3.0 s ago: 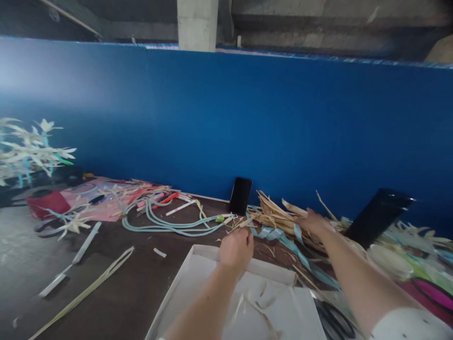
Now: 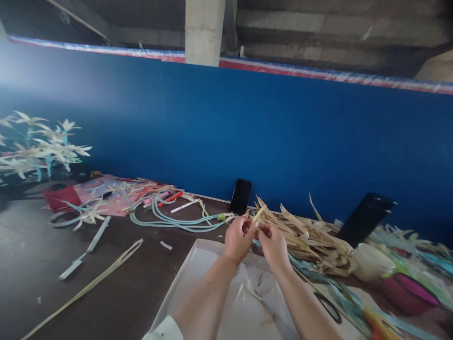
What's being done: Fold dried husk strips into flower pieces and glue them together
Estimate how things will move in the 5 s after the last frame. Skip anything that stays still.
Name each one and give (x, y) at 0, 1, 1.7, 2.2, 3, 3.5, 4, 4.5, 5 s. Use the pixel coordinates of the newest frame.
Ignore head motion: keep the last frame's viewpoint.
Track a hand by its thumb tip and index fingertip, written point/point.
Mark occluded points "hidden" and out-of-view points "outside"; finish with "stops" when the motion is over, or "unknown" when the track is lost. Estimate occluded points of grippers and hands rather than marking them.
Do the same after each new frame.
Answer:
pale dried husk leaf: (258, 216) (261, 229) (261, 224) (265, 225) (247, 212) (250, 214) (254, 217) (260, 221) (261, 222)
left hand: (253, 224)/(251, 224) (253, 225)/(256, 232) (256, 226)/(255, 228) (259, 230)/(258, 233) (248, 218)/(247, 221) (253, 221)/(250, 222) (254, 226)/(252, 227) (259, 230)/(256, 232) (258, 231)/(255, 233)
right hand: (257, 227)/(257, 228) (265, 228)/(260, 230) (263, 230)/(259, 231) (264, 232)/(262, 232) (270, 226)/(266, 226) (269, 227)/(269, 227) (271, 226)/(271, 220) (262, 230)/(259, 230) (262, 231)/(260, 233)

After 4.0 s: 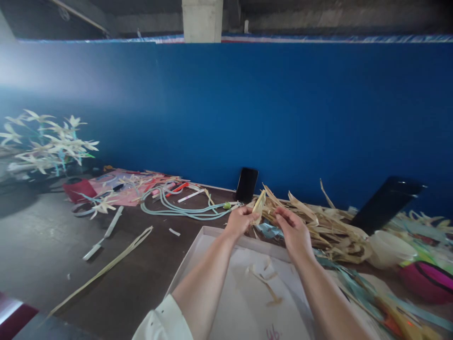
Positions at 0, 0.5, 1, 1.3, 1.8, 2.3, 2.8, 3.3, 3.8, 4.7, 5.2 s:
pale dried husk leaf: (259, 205) (266, 209) (266, 209) (268, 210) (270, 214) (253, 199) (224, 197) (226, 205) stops
thin husk strip: hidden hidden hidden hidden hidden (275, 215) (281, 211) (269, 213) (270, 220) (278, 228) (279, 233)
left hand: (260, 214)/(258, 215) (264, 218)/(261, 220) (263, 219)/(260, 221) (263, 220)/(261, 222) (265, 219)/(263, 223) (254, 207)/(253, 211) (228, 204)/(225, 200) (263, 211)/(263, 217) (272, 226)/(270, 231) (275, 232)/(266, 236) (275, 245)/(273, 242)
right hand: (277, 213)/(277, 208) (267, 218)/(265, 217) (267, 219)/(266, 220) (268, 220)/(267, 222) (268, 220)/(267, 222) (275, 215)/(272, 216) (278, 214)/(278, 214) (272, 215)/(272, 216) (274, 214)/(275, 216) (287, 212)/(288, 214) (284, 210)/(283, 213)

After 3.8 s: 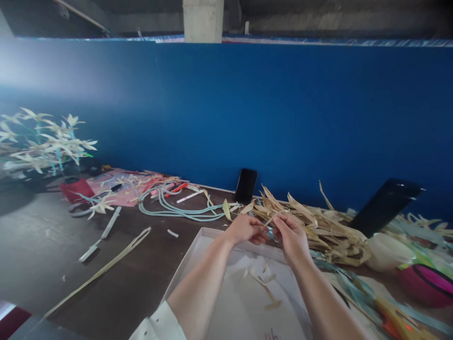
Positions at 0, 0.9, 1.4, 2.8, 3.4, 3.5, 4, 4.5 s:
black scissors: hidden hidden hidden (328, 280) (285, 227) (286, 223) (253, 246) (256, 246)
thin husk strip: (269, 222) (277, 229) (278, 235) (247, 213) (237, 208) (237, 206) (230, 203) (235, 205)
left hand: (272, 228)/(269, 232) (274, 234)/(265, 238) (274, 247)/(272, 244) (258, 213)/(254, 214) (246, 205)/(247, 209) (245, 205)/(246, 209) (242, 203)/(242, 209) (249, 206)/(248, 211)
right hand: (274, 216)/(274, 217) (286, 214)/(287, 216) (284, 212)/(282, 215) (329, 277)/(318, 263) (287, 224)/(283, 219) (284, 223)/(281, 216) (249, 244)/(249, 239) (253, 243)/(252, 233)

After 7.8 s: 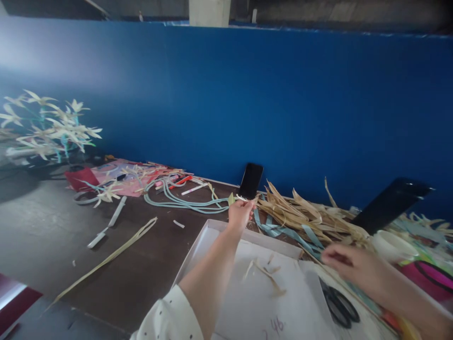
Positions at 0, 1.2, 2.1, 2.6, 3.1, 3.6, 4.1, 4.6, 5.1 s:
pale dried husk leaf: (231, 199) (231, 199) (231, 199) (231, 199) (232, 200) (232, 200) (240, 191) (255, 199) (257, 202)
thin husk strip: (242, 198) (257, 203) (259, 203) (260, 202) (230, 194) hidden hidden hidden hidden
left hand: (254, 201)/(254, 205) (253, 199)/(253, 201) (255, 197)/(259, 201) (258, 197)/(261, 200) (233, 192)/(236, 193) (237, 207)/(230, 209) (236, 199)/(236, 201) (253, 204)/(256, 208) (255, 207)/(259, 211)

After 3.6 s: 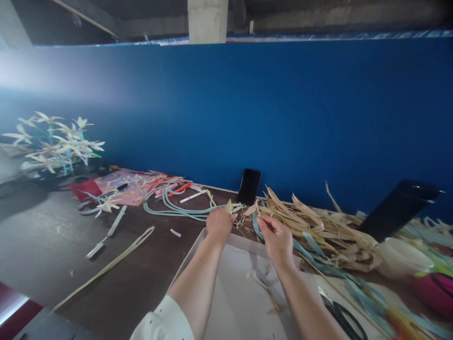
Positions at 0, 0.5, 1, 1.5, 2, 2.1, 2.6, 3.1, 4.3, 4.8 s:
pale dried husk leaf: (229, 207) (237, 198) (251, 206) (253, 208) (258, 208) (262, 209) (266, 211) (267, 211) (268, 212) (255, 199)
left hand: (234, 214)/(228, 217) (232, 206)/(233, 208) (250, 211)/(252, 215) (252, 215)/(256, 218) (254, 216)/(257, 219) (255, 216)/(258, 219) (260, 219)/(258, 216) (259, 218)/(259, 217) (260, 219)/(260, 220) (253, 206)/(252, 208)
right hand: (260, 218)/(259, 217) (259, 220)/(258, 217) (273, 214)/(272, 212) (275, 214)/(276, 213) (266, 215)/(264, 215) (264, 217)/(262, 217) (264, 219)/(260, 223) (264, 218)/(261, 223) (265, 221)/(264, 224) (277, 218)/(274, 220)

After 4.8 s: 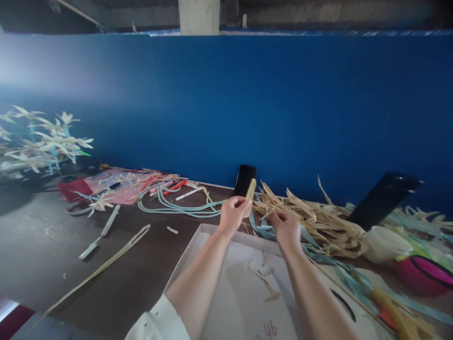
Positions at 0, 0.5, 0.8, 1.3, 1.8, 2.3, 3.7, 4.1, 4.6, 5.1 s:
pale dried husk leaf: (251, 194) (212, 209) stops
thin husk strip: (268, 213) (262, 212) (257, 210) (260, 216) (268, 216) (260, 214) (270, 215) (267, 212) (264, 216) (259, 214)
left hand: (249, 201)/(248, 203) (241, 202)/(242, 200) (257, 212)/(257, 216) (260, 215)/(258, 219) (264, 220)/(260, 223) (258, 216)/(256, 219) (260, 217)/(257, 222) (264, 220)/(260, 221) (263, 219)/(259, 222) (259, 216)/(256, 219)
right hand: (273, 212)/(270, 214) (266, 209)/(264, 211) (261, 210)/(259, 211) (264, 209)/(263, 214) (275, 208)/(277, 209) (269, 206)/(265, 207) (281, 207)/(278, 209) (266, 209)/(264, 215) (268, 209)/(265, 212) (261, 213)/(261, 211)

